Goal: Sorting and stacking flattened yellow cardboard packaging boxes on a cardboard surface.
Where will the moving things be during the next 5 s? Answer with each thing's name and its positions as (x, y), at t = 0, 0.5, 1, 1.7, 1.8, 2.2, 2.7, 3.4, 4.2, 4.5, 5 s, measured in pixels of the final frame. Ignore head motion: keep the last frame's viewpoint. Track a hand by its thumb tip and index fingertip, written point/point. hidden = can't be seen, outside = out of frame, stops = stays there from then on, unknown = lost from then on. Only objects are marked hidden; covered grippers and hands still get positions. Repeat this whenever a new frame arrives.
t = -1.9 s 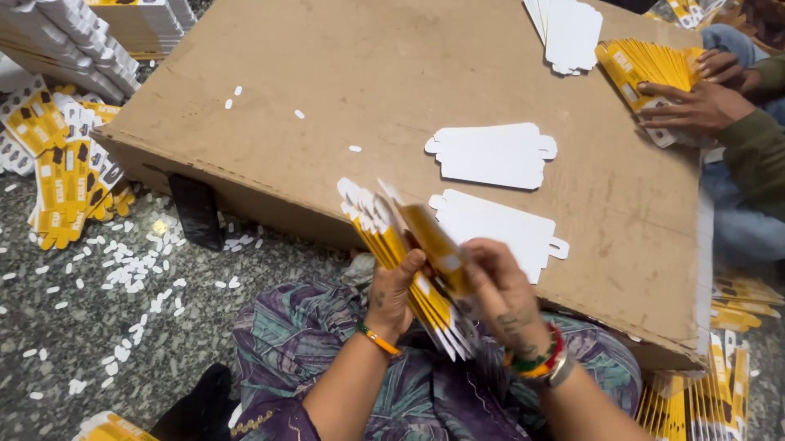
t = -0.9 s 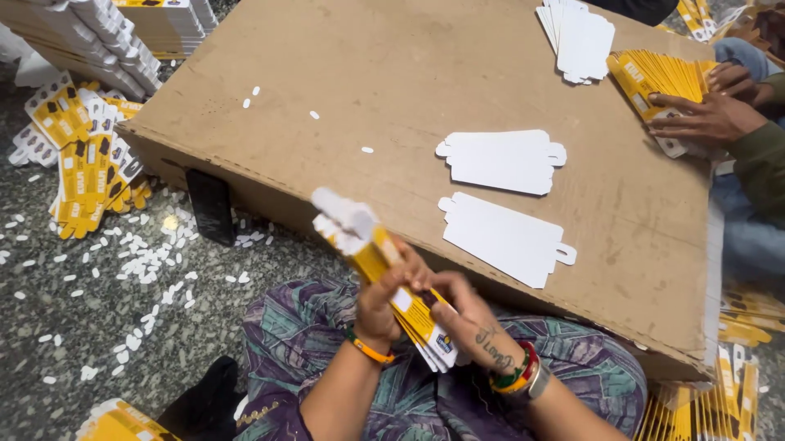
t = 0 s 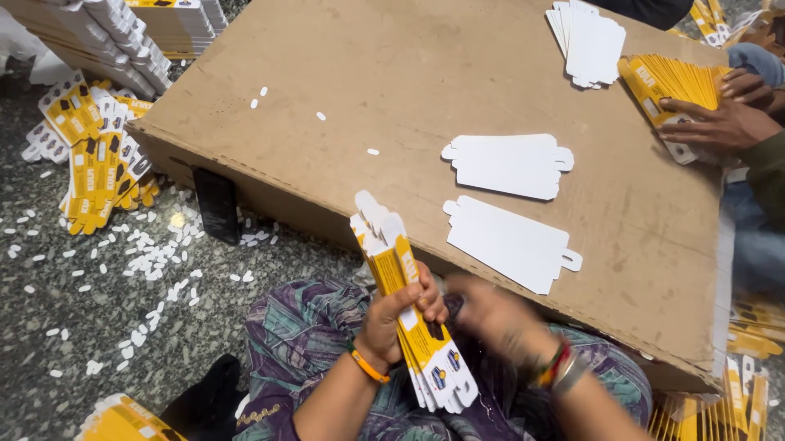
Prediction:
bundle of folded yellow cartons: (411, 306) (398, 310) (402, 276) (390, 278) (386, 276) (381, 278) (402, 295) (401, 294) (405, 284) (404, 292) (409, 282)
yellow and white flat carton: (509, 243) (499, 240) (469, 244) (411, 279) (410, 279) (388, 280) (399, 289) (417, 273) hidden hidden hidden
yellow and white flat carton: hidden hidden hidden (509, 244) (509, 244) (509, 244) (509, 244) (509, 244) (495, 225) (494, 232) (521, 203)
left hand: (414, 288)/(421, 283) (389, 273)/(399, 274) (410, 260)/(413, 247) (413, 280)/(415, 255) (410, 278)/(419, 251) (410, 276)/(401, 257) (419, 295)/(421, 268) (408, 294)/(433, 262) (410, 264)/(410, 251) (406, 269)/(406, 256) (416, 261)/(414, 248)
right hand: (463, 304)/(461, 291) (496, 276)/(499, 232) (521, 247)/(514, 222) (434, 295)/(452, 258) (431, 300)/(450, 267) (434, 319)/(432, 289) (442, 330)/(426, 322) (421, 342)/(406, 327) (504, 251)/(495, 239) (497, 259)/(484, 247) (549, 225)/(542, 206)

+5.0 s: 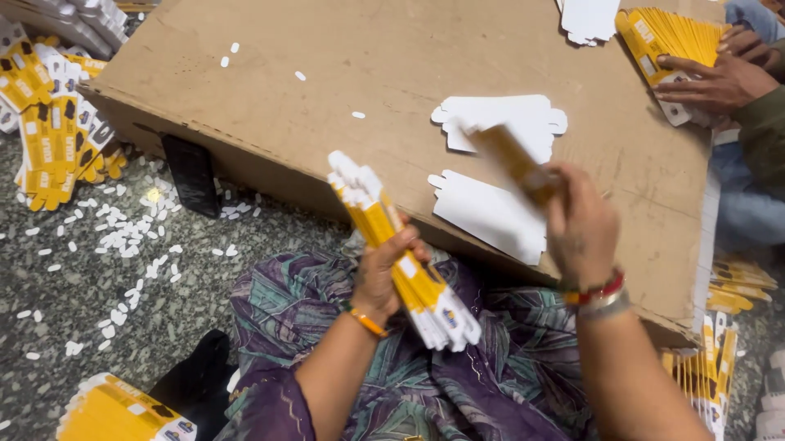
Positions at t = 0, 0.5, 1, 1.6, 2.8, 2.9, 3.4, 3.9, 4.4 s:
bundle of folded yellow cartons: (400, 255) (387, 234) (385, 257) (389, 269) (391, 255) (389, 252) (379, 240) (366, 245) (369, 252)
yellow and white flat carton: (521, 172) (421, 228) (390, 248) (395, 264) hidden hidden hidden hidden hidden
yellow and white flat carton: (491, 214) (491, 214) (491, 214) (491, 214) (497, 190) (497, 194) (410, 239) (374, 244) hidden
left hand: (408, 233)/(406, 219) (414, 234)/(405, 202) (394, 248)/(397, 224) (390, 246)/(409, 227) (389, 231)/(394, 222) (391, 231)/(394, 221) (411, 238)/(397, 210) (388, 241)/(386, 223) (350, 237)/(358, 226)
right hand: (550, 196)/(543, 175) (433, 260)/(451, 214) (427, 280)/(424, 265) (414, 308)/(410, 311) (494, 222)/(501, 192) (505, 208)/(501, 188) (423, 256)/(427, 226) (420, 283)/(416, 267) (390, 305)/(414, 285)

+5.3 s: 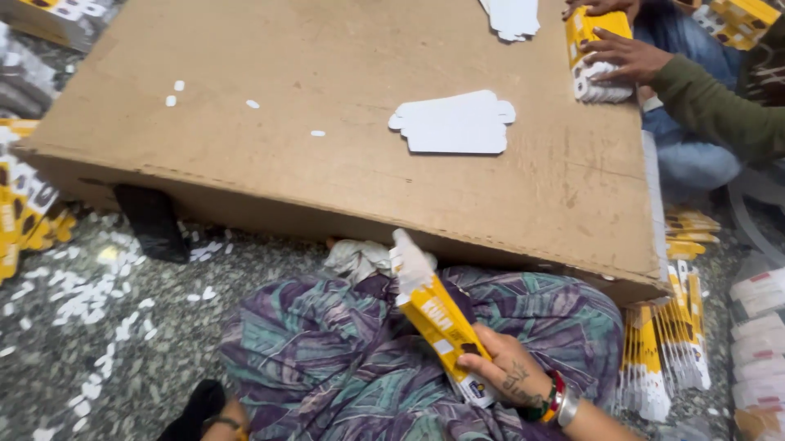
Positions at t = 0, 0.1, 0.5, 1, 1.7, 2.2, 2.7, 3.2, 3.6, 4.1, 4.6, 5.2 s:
bundle of folded yellow cartons: (442, 321) (453, 321) (555, 247) (264, 355) (276, 360) (279, 356) (213, 315) hidden hidden hidden hidden hidden
second bundle of folded yellow cartons: hidden hidden (219, 331) (306, 396) (331, 396) (305, 364) (213, 315) hidden hidden hidden hidden hidden
stack of white carton blanks: (453, 124) (453, 124) (453, 124) (453, 124) (453, 124) (453, 124) (453, 124) (453, 124) (449, 128) (414, 171) stops
small bunch of folded yellow cartons: hidden hidden hidden hidden hidden hidden hidden hidden hidden (401, 156) (366, 199) (350, 239)
left hand: (251, 413)/(238, 400) (266, 401)/(254, 390) (224, 354)/(202, 351) (275, 433)/(269, 397) (284, 393)/(286, 363) (319, 388)/(275, 326) (214, 352)/(176, 343) (216, 422)/(216, 413) (151, 425)/(148, 410) (396, 190)/(383, 169) (354, 187)/(386, 168) (335, 209)/(349, 198)
right hand: (461, 361)/(463, 345) (473, 362)/(471, 343) (554, 293)/(559, 276) (326, 357)/(331, 334) (318, 371)/(330, 342) (328, 372)/(312, 312) (357, 325)/(352, 267) (469, 195)/(474, 163) (469, 164)/(464, 137) (444, 186)/(429, 171) (394, 222)/(406, 186) (424, 197)/(421, 167)

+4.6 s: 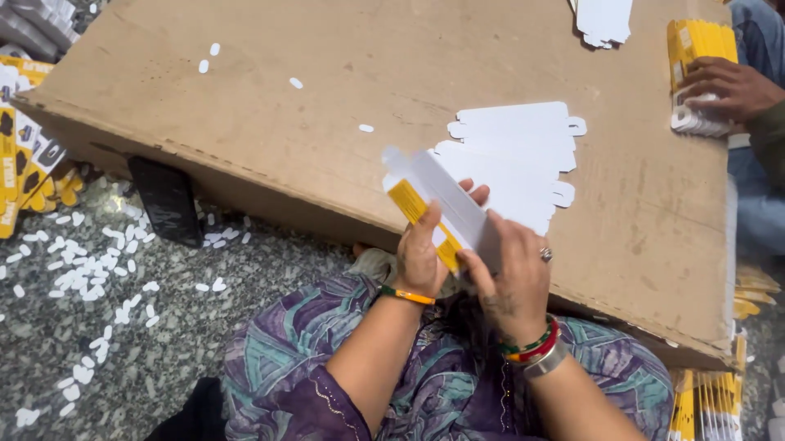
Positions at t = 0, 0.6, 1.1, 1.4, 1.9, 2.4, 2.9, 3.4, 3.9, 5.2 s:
small bunch of folded yellow cartons: (442, 218) (407, 253) (416, 247) (413, 252) (402, 242) (390, 238) (413, 259) (418, 276) (404, 265) (375, 245)
yellow and white flat carton: (505, 186) (505, 186) (459, 209) (424, 227) (418, 237) (399, 233) (418, 256) hidden hidden hidden
yellow and white flat carton: hidden hidden hidden (491, 192) (491, 192) (491, 192) (491, 192) (491, 192) (487, 189) (366, 249)
left hand: (432, 204)/(466, 184) (399, 219)/(412, 206) (408, 216)/(417, 197) (401, 216)/(426, 208) (386, 238)/(423, 198) (385, 220)/(408, 203) (399, 223)/(426, 232) (398, 220)/(419, 249) (388, 215)/(398, 229) (363, 217)/(394, 218)
right hand: (468, 250)/(494, 215) (495, 219)/(499, 185) (501, 222)/(486, 204) (455, 247)/(445, 224) (437, 259)/(426, 236) (423, 282)/(420, 248) (439, 278)/(442, 289) (449, 290)/(443, 289) (516, 220)/(505, 202) (417, 286)/(409, 258)

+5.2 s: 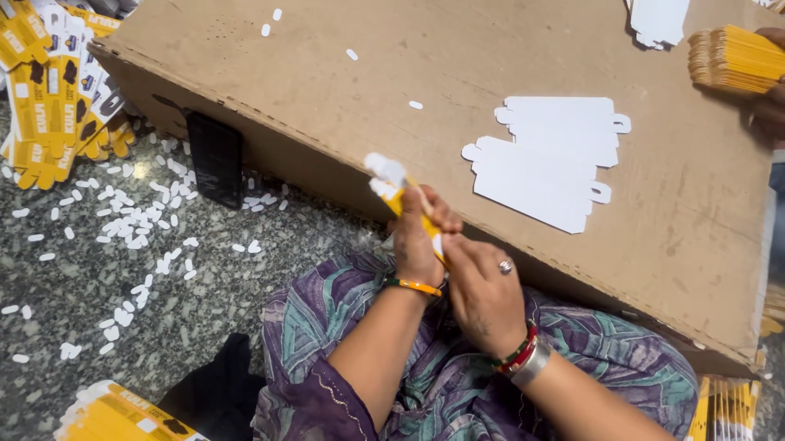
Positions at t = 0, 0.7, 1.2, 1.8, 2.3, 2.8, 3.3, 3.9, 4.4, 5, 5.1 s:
small bunch of folded yellow cartons: (417, 220) (435, 242) (448, 236) (436, 226) (441, 219) (458, 234) (448, 239) (438, 230) (437, 221) (451, 244) (458, 248)
yellow and white flat carton: (535, 184) (535, 184) (562, 174) (462, 217) (452, 223) (581, 198) (541, 205) (460, 236) (449, 234) (458, 238) hidden
left hand: (407, 191)/(435, 196) (424, 199)/(424, 209) (458, 211)/(447, 197) (445, 200)/(458, 181) (429, 195)/(460, 189) (446, 209)/(457, 184) (433, 194)/(445, 187) (451, 205)/(452, 183) (456, 198)/(454, 183) (453, 213)/(463, 206) (461, 216)/(475, 214)
right hand: (458, 265)/(454, 235) (536, 221)/(551, 175) (590, 195)/(575, 187) (471, 251)/(497, 212) (457, 274)/(470, 237) (564, 241)/(579, 213) (538, 258)/(565, 226) (474, 282)/(494, 222) (457, 279)/(460, 243) (468, 284)/(481, 247) (483, 273)/(470, 270)

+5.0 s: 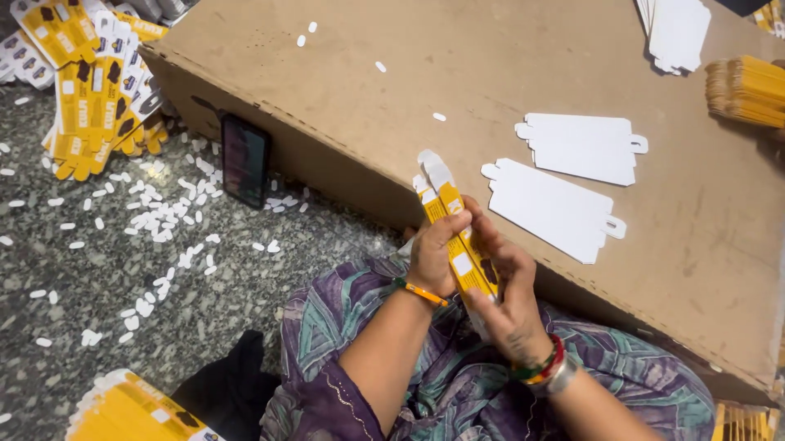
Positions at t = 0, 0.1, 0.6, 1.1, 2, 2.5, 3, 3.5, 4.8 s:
small bunch of folded yellow cartons: (459, 245) (465, 250) (470, 256) (509, 282) (494, 269) (462, 284) (445, 264) (456, 254) (446, 248)
yellow and white flat carton: (552, 209) (552, 209) (552, 209) (552, 209) (552, 209) (552, 209) (552, 209) (544, 203) (476, 239)
left hand: (462, 216)/(472, 209) (470, 218)/(483, 217) (467, 224)/(491, 214) (200, 189)/(225, 193) (491, 268)/(522, 244) (449, 236)/(478, 249) (448, 227)/(461, 233) (459, 229)/(465, 220) (472, 246)/(467, 220)
right hand: (474, 285)/(488, 250) (489, 276)/(476, 274) (482, 290)/(475, 289) (516, 314)/(509, 308) (499, 308)/(489, 300) (478, 307)/(474, 305) (540, 245)/(539, 222) (538, 242)/(535, 219) (494, 265)/(491, 246)

